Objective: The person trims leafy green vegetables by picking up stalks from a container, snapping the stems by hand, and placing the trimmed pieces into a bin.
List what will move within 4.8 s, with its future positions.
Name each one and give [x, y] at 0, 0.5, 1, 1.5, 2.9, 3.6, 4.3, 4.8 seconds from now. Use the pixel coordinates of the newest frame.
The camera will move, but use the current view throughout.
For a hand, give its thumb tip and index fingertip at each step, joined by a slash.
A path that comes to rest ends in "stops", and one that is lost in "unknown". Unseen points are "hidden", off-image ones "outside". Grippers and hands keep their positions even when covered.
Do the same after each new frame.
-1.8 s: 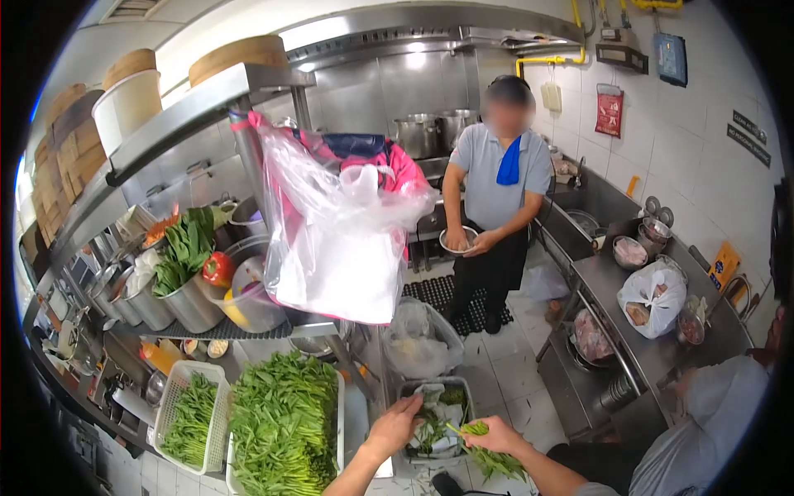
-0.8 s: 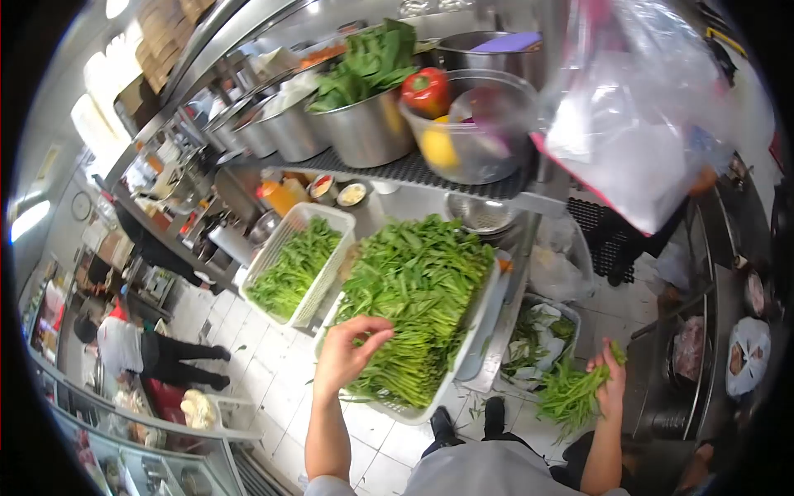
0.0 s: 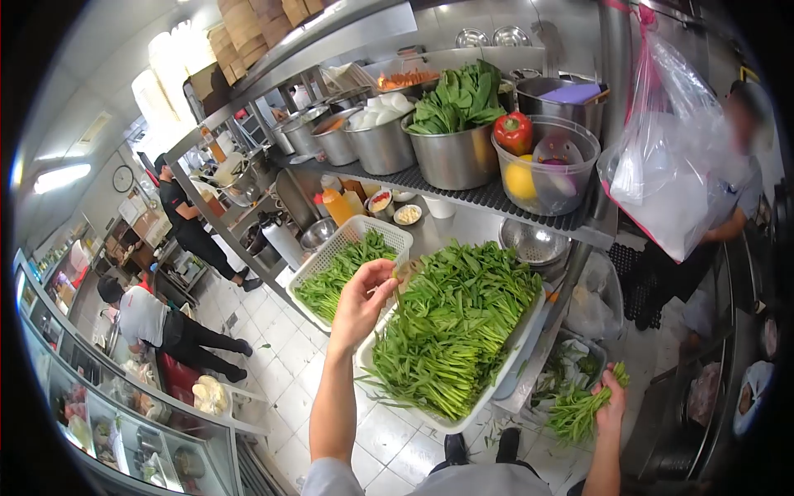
bunch of leafy green stalks: [581, 408] [601, 368] [623, 382] [632, 386] [623, 405] [601, 416] [601, 398] [592, 375]
leafy green stalk: [401, 306] [540, 329] hidden hidden hidden hidden hidden hidden
leafy green stalk: hidden hidden hidden hidden hidden hidden [394, 273] [560, 327]
left hand: [394, 281]/[393, 270] [516, 290]/[525, 277] [594, 354]/[607, 341] [602, 375]/[601, 368] [607, 352]/[609, 349] [470, 382]/[472, 369] [379, 252]/[381, 242] [552, 330]/[554, 314]
right hand: [608, 373]/[611, 368] [582, 341]/[586, 324] [601, 364]/[606, 353] [604, 381]/[610, 372] [619, 373]/[623, 383] [641, 383]/[637, 381] [614, 358]/[613, 355] [560, 341]/[566, 323]

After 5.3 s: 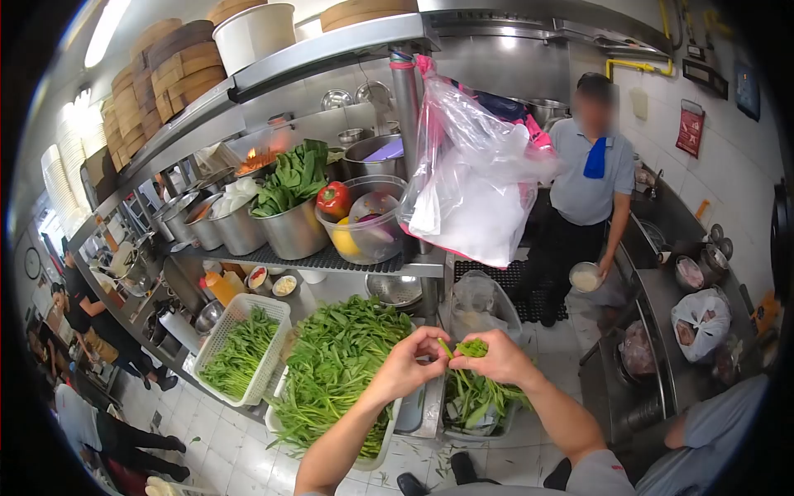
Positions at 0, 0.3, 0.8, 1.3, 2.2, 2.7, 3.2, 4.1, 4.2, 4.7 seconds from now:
bunch of leafy green stalks: [484, 382] [510, 379] [525, 389] [547, 397] [531, 435] [510, 421] [437, 390] [508, 426] [507, 421] [464, 387]
leafy green stalk: [448, 352] [484, 360] hidden hidden hidden hidden hidden hidden hidden hidden
left hand: [446, 361]/[447, 342] [475, 355]/[479, 354] [472, 365]/[469, 356] [493, 410]/[496, 401] [419, 400]/[417, 380] [314, 371]/[316, 364] [395, 360]/[401, 354] [288, 357]/[286, 351] [256, 342]/[257, 336] [228, 333]/[233, 317]
right hand: [450, 364]/[458, 357] [480, 360]/[485, 357] [495, 370]/[500, 370] [507, 410]/[510, 400] [535, 403]/[536, 406] [526, 386]/[527, 383] [416, 359]/[414, 349] [522, 391]/[523, 391] [519, 387]/[519, 386] [456, 359]/[457, 350]

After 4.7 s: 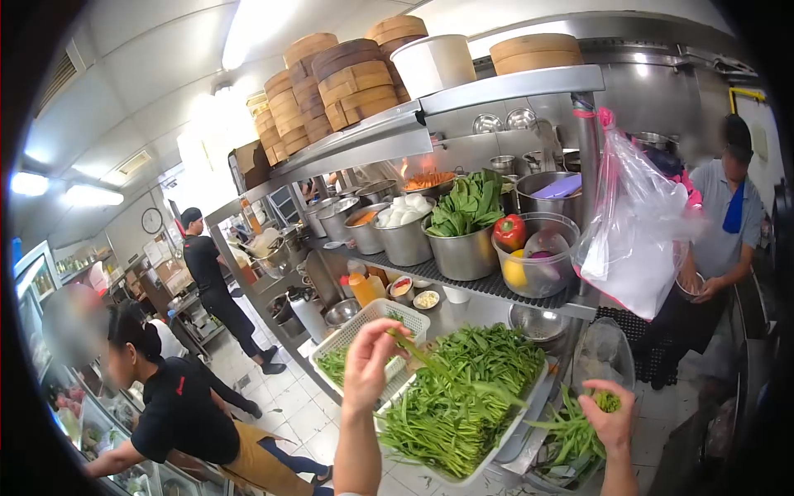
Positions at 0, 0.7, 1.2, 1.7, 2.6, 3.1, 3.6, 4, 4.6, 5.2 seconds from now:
bunch of leafy green stalks: [581, 428] [560, 421] [603, 410] [622, 418] [631, 426] [619, 429] [628, 436] [613, 435] [598, 465] [610, 467]
left hand: [389, 337]/[397, 324] [506, 372]/[510, 349] [547, 410]/[557, 397] [575, 422]/[574, 412] [633, 403]/[634, 399] [614, 406]/[617, 403] [596, 402]/[597, 391] [607, 412]/[609, 413] [477, 449]/[477, 443] [444, 445]/[447, 436]
right hand: [583, 400]/[586, 392] [526, 398]/[527, 386] [564, 412]/[568, 398] [583, 426]/[588, 416] [645, 385]/[643, 386] [622, 394]/[622, 397] [638, 397]/[634, 405] [626, 392]/[625, 397] [628, 424]/[624, 428] [632, 428]/[630, 430]

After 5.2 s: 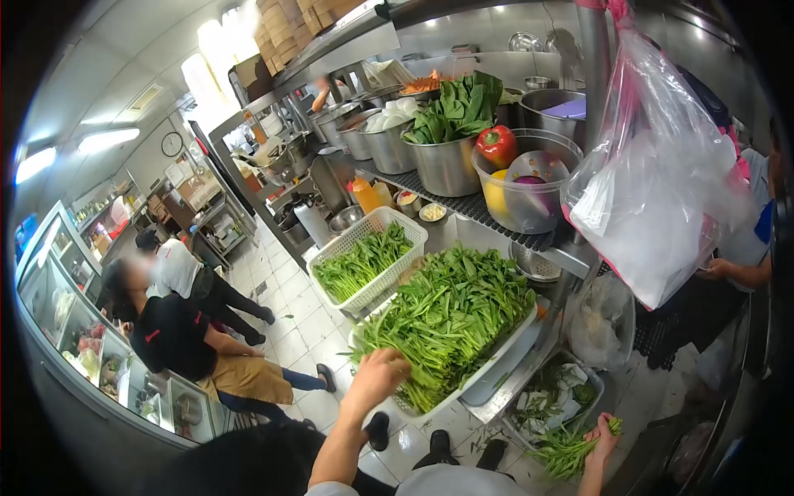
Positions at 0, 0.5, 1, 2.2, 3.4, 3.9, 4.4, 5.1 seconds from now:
bunch of leafy green stalks: [572, 449] [565, 436] [531, 378] [460, 370] hidden hidden [346, 252] hidden
leafy green stalk: hidden [397, 310] [466, 331] hidden hidden hidden hidden hidden
left hand: [404, 376]/[408, 367] [394, 292]/[398, 287] [463, 308]/[470, 305] [407, 324]/[415, 297] unknown
right hand: [606, 414]/[604, 414] [593, 403]/[596, 398] [513, 342]/[516, 329] [458, 328]/[463, 320] unknown

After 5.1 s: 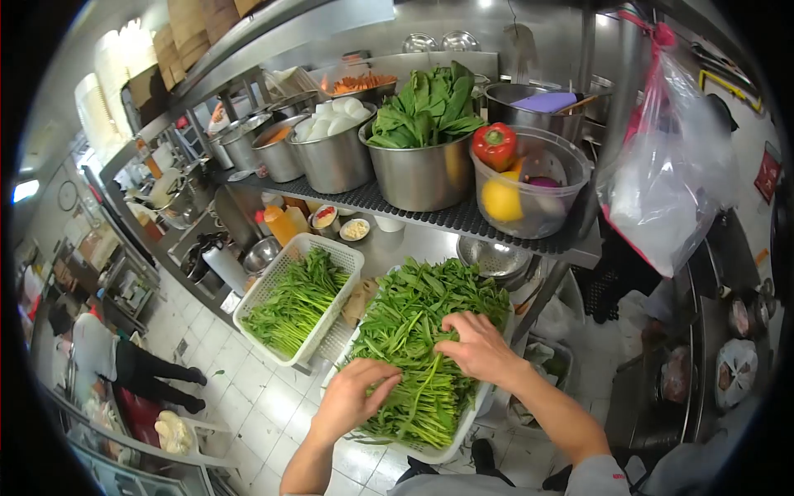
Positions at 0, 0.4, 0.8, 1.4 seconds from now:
leafy green stalk: [431, 372] [524, 349] [602, 379] hidden
left hand: [401, 382]/[401, 369] [524, 369]/[516, 357] [611, 347]/[620, 326] [553, 447]/[551, 442]
right hand: [453, 355]/[441, 350] [563, 334]/[565, 323] [597, 363]/[591, 353] [558, 450]/[557, 445]

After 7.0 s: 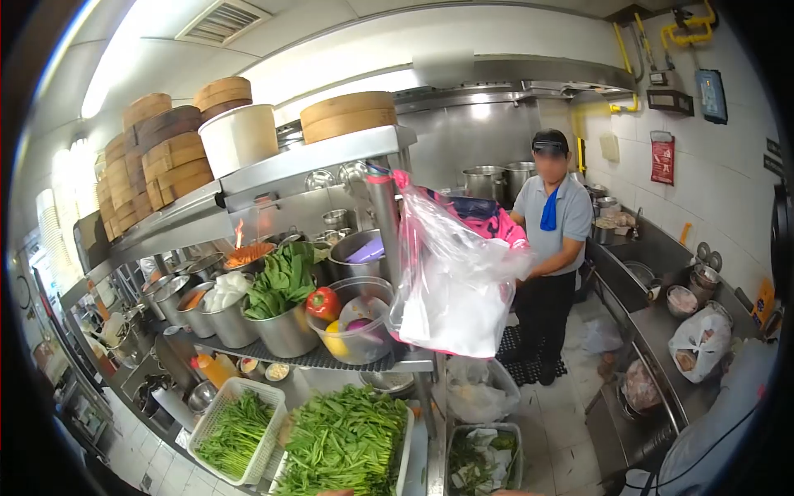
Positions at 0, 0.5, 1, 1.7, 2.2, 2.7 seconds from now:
leafy green stalk: hidden hidden hidden [279, 437] [380, 445] [485, 458]
left hand: outside/[346, 490] [339, 476]/[339, 471] [323, 475]/[321, 464] [257, 421]/[258, 409] [346, 432]/[351, 421] [459, 472]/[460, 461]
right hand: outside [409, 470]/[401, 463] [354, 473]/[352, 468] [347, 446]/[346, 439] [366, 437]/[366, 430] [470, 467]/[472, 462]

